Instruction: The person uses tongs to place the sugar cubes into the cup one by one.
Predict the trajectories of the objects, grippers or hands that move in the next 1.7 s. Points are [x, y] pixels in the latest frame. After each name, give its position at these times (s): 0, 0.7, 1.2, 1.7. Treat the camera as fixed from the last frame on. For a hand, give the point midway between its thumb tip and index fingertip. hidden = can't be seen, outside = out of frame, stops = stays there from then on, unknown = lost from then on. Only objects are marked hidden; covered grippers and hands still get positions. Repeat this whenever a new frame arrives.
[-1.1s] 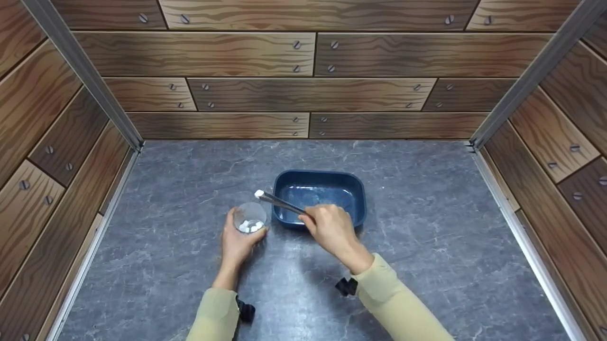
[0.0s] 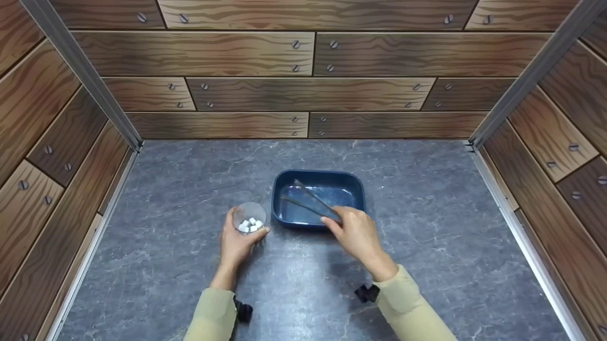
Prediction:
dark metal tongs: [315, 204] [376, 203] [398, 211] [401, 218]
right hand: [333, 220] [390, 215] [412, 223] [412, 231]

